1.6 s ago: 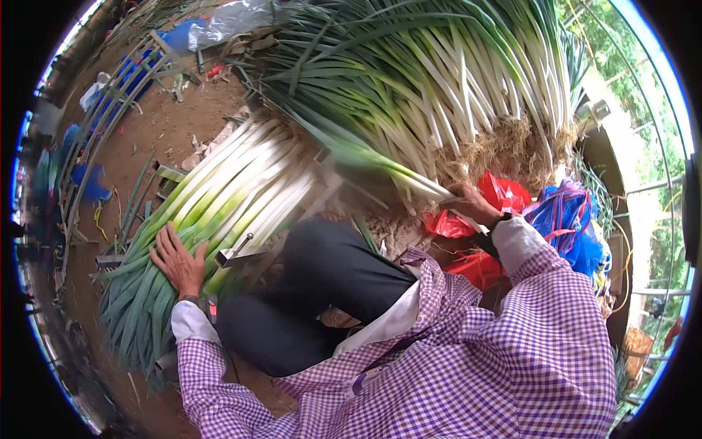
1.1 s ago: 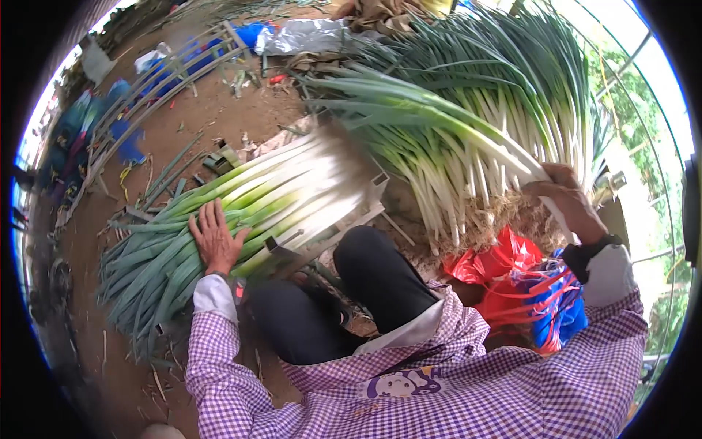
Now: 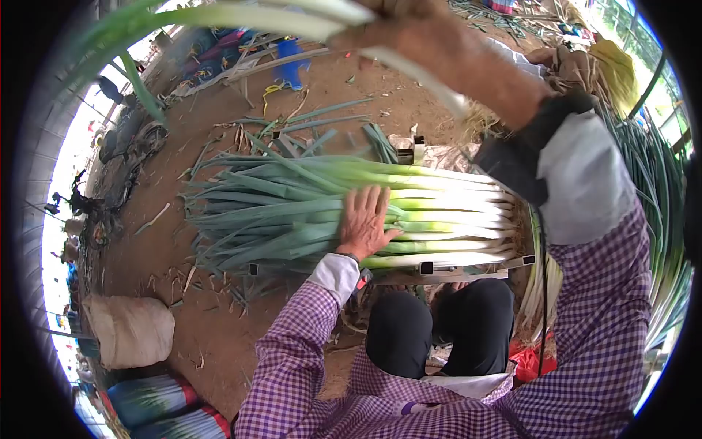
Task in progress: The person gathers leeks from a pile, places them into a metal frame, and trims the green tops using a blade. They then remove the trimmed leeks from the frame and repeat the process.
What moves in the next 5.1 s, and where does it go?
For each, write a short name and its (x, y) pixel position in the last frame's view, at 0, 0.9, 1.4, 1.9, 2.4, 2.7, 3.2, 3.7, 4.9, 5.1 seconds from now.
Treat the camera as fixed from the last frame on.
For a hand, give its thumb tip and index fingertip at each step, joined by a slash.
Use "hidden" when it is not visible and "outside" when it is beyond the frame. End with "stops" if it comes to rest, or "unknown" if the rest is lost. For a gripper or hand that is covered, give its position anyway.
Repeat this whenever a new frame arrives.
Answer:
bunch of leeks: (247, 15) (381, 168) (406, 168) (390, 167) (385, 166) (393, 165) (413, 166) (417, 172) hidden hidden
left hand: (400, 231)/(385, 188) (403, 231)/(389, 187) (400, 231)/(392, 187) (402, 234)/(393, 186) (372, 169)/(373, 151) (373, 165)/(373, 151) (385, 174)/(375, 152) (392, 177)/(386, 146) (366, 247)/(381, 215) (367, 247)/(382, 215)
right hand: (346, 46)/(333, 35) (443, 173)/(439, 164) (467, 171)/(462, 168) (477, 172)/(471, 165) (474, 177)/(471, 167) (471, 173)/(466, 166) (458, 171)/(459, 162) (501, 240)/(505, 225) (483, 266)/(488, 259) (538, 280)/(542, 267)

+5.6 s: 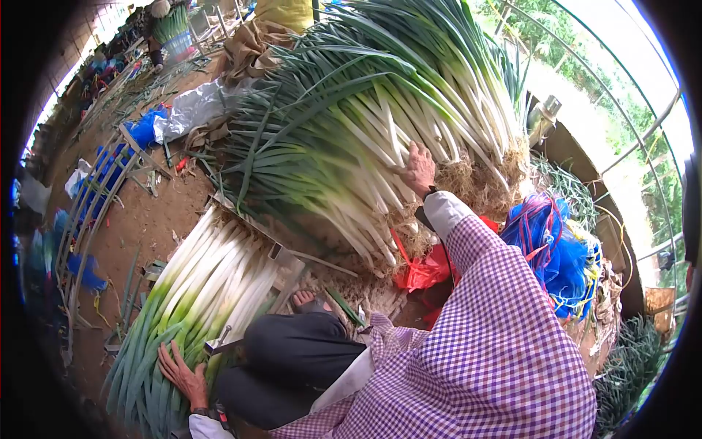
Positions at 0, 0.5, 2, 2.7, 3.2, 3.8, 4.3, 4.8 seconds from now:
bunch of leeks: (382, 112) (390, 109) (366, 244) (369, 245) (341, 275) (140, 334) (199, 357) (197, 372)
left hand: (200, 369)/(169, 344) (199, 379)/(167, 356) (373, 261)/(378, 255) (378, 252)/(387, 253) (320, 229)/(336, 222) unknown
right hand: (392, 168)/(413, 143) (410, 165)/(415, 155) (392, 314)/(382, 318) (410, 358)/(405, 355) (422, 397)/(414, 389) (303, 322)/(296, 304) (253, 291)/(244, 288) (257, 289)/(246, 282)

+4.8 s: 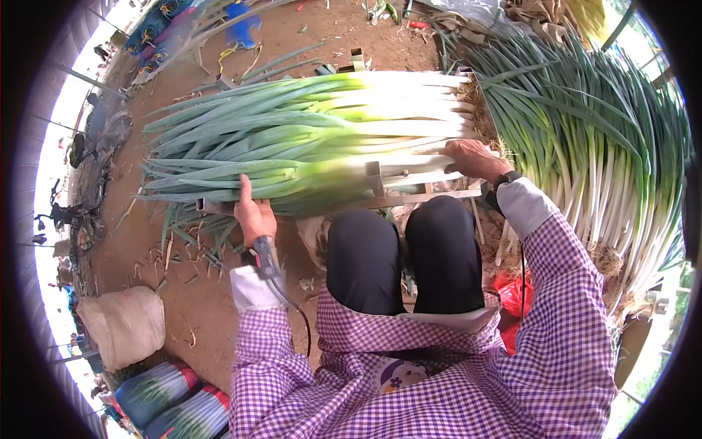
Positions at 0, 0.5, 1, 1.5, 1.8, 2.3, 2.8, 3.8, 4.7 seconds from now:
bunch of leeks: (309, 176) (329, 165) (329, 160) (337, 152) (327, 152) stops
bunch of leeks: hidden hidden hidden hidden hidden (578, 174) (577, 167) (573, 197) hidden
left hand: (243, 177)/(241, 173) (342, 179)/(347, 158) (341, 177)/(344, 161) (338, 172)/(340, 157) (332, 171)/(330, 153) (332, 173)/(328, 153) (335, 170)/(335, 155) (342, 175)/(339, 156) (351, 174)/(351, 157)
right hand: (447, 172)/(443, 157) (446, 163)/(443, 158) (442, 171)/(443, 161) (443, 170)/(446, 161) (513, 197)/(525, 176) (566, 230)/(572, 229) (567, 202)/(578, 201) (540, 281)/(538, 271) unknown

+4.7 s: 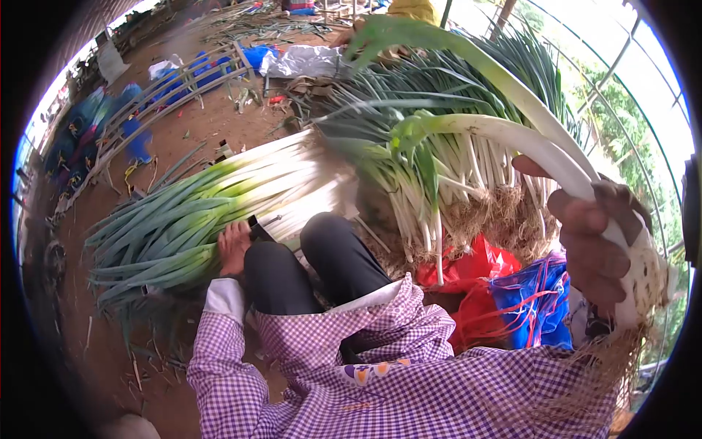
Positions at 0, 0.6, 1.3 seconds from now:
bunch of leeks: (494, 104) hidden (209, 230)

